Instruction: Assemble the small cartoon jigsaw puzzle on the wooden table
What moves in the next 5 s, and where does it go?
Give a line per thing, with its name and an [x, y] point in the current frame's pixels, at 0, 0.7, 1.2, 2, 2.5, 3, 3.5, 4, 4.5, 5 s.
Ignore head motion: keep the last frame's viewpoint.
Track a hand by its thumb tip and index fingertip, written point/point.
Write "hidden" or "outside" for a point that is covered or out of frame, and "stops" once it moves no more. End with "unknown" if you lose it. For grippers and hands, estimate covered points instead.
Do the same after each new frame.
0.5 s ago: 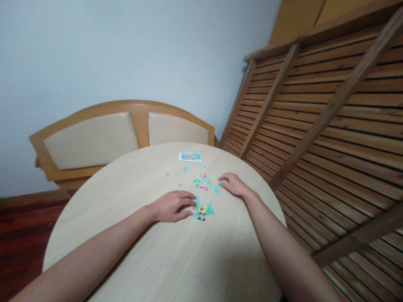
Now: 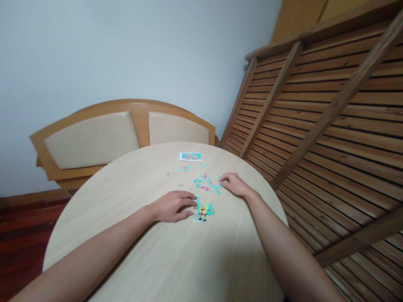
pale blue puzzle piece: hidden hidden hidden [196, 190] [194, 200] [195, 200] [195, 200] [195, 200] stops
left hand: [192, 214]/[199, 208] [192, 214]/[199, 208] [193, 214]/[199, 208] [194, 192]/[195, 191] [192, 200]/[193, 200] [194, 206]/[195, 208] [193, 208]/[195, 211] [193, 207]/[196, 210] [194, 213]/[197, 215] [193, 216]/[197, 218]
right hand: [220, 183]/[219, 182] [220, 183]/[220, 182] [219, 184]/[217, 181] [196, 190]/[197, 190] [199, 205]/[197, 198] [200, 208]/[196, 198] [200, 209]/[196, 197] [200, 209]/[196, 197] [201, 208]/[196, 198] [202, 199]/[200, 194]

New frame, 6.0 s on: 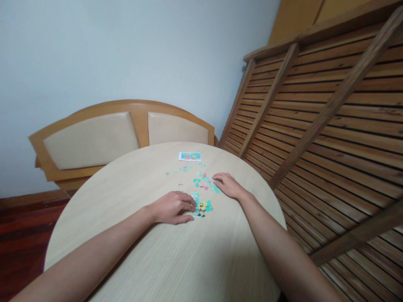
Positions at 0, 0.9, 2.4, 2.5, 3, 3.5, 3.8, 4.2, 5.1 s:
left hand: [194, 221]/[198, 216] [193, 220]/[198, 216] [191, 217]/[196, 214] [191, 217]/[196, 214] [190, 216]/[195, 214] [178, 189]/[181, 185] [179, 188]/[181, 185] [180, 187]/[182, 183] [176, 180]/[177, 181]
right hand: [213, 182]/[211, 180] [208, 189]/[207, 180] [190, 172]/[192, 166] [189, 173]/[190, 165] [190, 175]/[190, 174] [189, 177]/[189, 176] [189, 178]/[187, 175] [188, 179]/[184, 176] [195, 177]/[191, 171]

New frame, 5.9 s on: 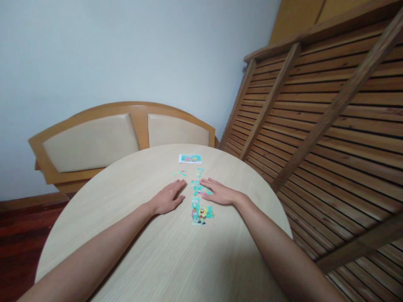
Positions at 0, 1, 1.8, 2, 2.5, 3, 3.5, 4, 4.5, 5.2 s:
partly assembled cartoon puzzle section: [201, 213] [202, 211] [191, 195] [191, 194] [191, 194] [192, 196] [192, 198] [192, 198] [193, 201] [198, 215]
light turquoise puzzle piece: hidden hidden [203, 195] [202, 196] [202, 196] [199, 202] [196, 203] [195, 204] hidden hidden
left hand: [184, 197]/[187, 184] [195, 232]/[205, 221] [187, 209]/[193, 202] [187, 208]/[193, 201] [187, 209]/[193, 201] [187, 209]/[194, 203] [187, 211]/[195, 205] [187, 212]/[194, 205] [188, 217]/[195, 210] [193, 228]/[201, 224]
right hand: [201, 197]/[199, 182] [204, 191]/[200, 189] [203, 197]/[200, 196] [204, 199]/[202, 200] [204, 196]/[202, 196] [205, 204]/[197, 200] [200, 204]/[194, 203] [197, 206]/[194, 208] [197, 196]/[193, 193] [201, 194]/[199, 195]

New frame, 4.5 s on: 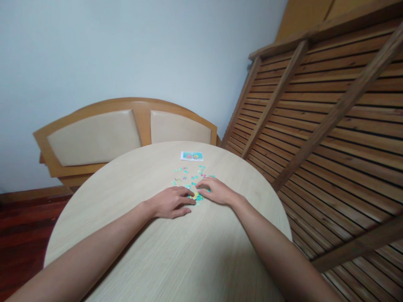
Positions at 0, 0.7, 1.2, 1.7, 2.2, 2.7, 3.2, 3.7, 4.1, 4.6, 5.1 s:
partly assembled cartoon puzzle section: [195, 196] [200, 209] stops
teal puzzle piece: hidden [201, 189] [201, 190] [200, 191] [192, 193] [189, 200] [186, 206] [187, 207] [185, 209] [183, 205] [178, 196]
left hand: [190, 212]/[196, 205] [195, 222]/[203, 218] [189, 210]/[193, 212] [190, 209]/[196, 209] [191, 191]/[190, 192] [187, 201]/[191, 200] [183, 204]/[186, 208] [183, 205]/[182, 209] [182, 207]/[181, 210] [180, 202]/[178, 206] [176, 192]/[174, 196]
right hand: [198, 192]/[194, 189] [202, 190]/[200, 191] [202, 191]/[202, 190] [202, 192]/[201, 190] [195, 193]/[192, 193] [193, 199]/[191, 194] [195, 211]/[190, 201] [195, 211]/[190, 200] [196, 211]/[190, 200] [199, 200]/[195, 195] [221, 185]/[220, 185]

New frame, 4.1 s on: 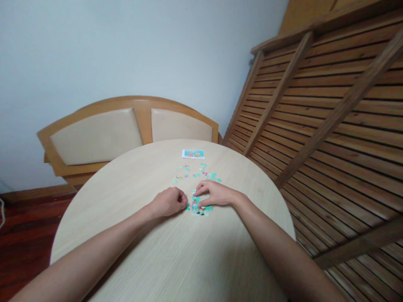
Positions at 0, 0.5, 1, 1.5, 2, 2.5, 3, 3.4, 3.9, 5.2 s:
teal puzzle piece: [188, 206] [186, 203] [180, 194] hidden hidden hidden hidden hidden hidden hidden
left hand: [184, 205]/[183, 208] [182, 200]/[180, 203] [178, 190]/[176, 193] [195, 208]/[200, 202] [195, 208]/[198, 198] [188, 198]/[194, 195] [191, 204]/[199, 198] [191, 205]/[200, 199] [191, 208]/[200, 200] [192, 210]/[201, 203]
right hand: [198, 209]/[192, 198] [201, 198]/[198, 193] [223, 183]/[222, 183] [219, 194]/[218, 189] [224, 194]/[221, 193] [222, 194]/[219, 191] [211, 182]/[210, 178] [204, 184]/[200, 178] [219, 190]/[218, 188] [222, 195]/[220, 193]

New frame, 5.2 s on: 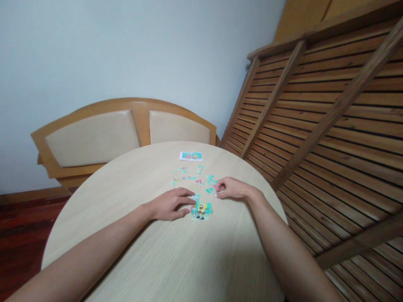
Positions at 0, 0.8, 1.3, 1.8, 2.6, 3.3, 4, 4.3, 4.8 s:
pink and turquoise puzzle piece: [215, 192] [200, 194] [192, 200] [190, 204] stops
left hand: [189, 212]/[198, 205] [193, 197]/[194, 197] [192, 197]/[192, 200] [189, 202]/[190, 206] [189, 206]/[191, 208] [188, 208]/[192, 208] [184, 204]/[190, 205] [184, 207]/[192, 206] [187, 197]/[191, 197]
right hand: [219, 197]/[217, 195] [201, 196]/[200, 193] [194, 204]/[194, 198] [196, 211]/[192, 202] [197, 211]/[192, 201] [208, 183]/[206, 182] [196, 183]/[197, 182] [200, 183]/[199, 183] [206, 177]/[203, 177]

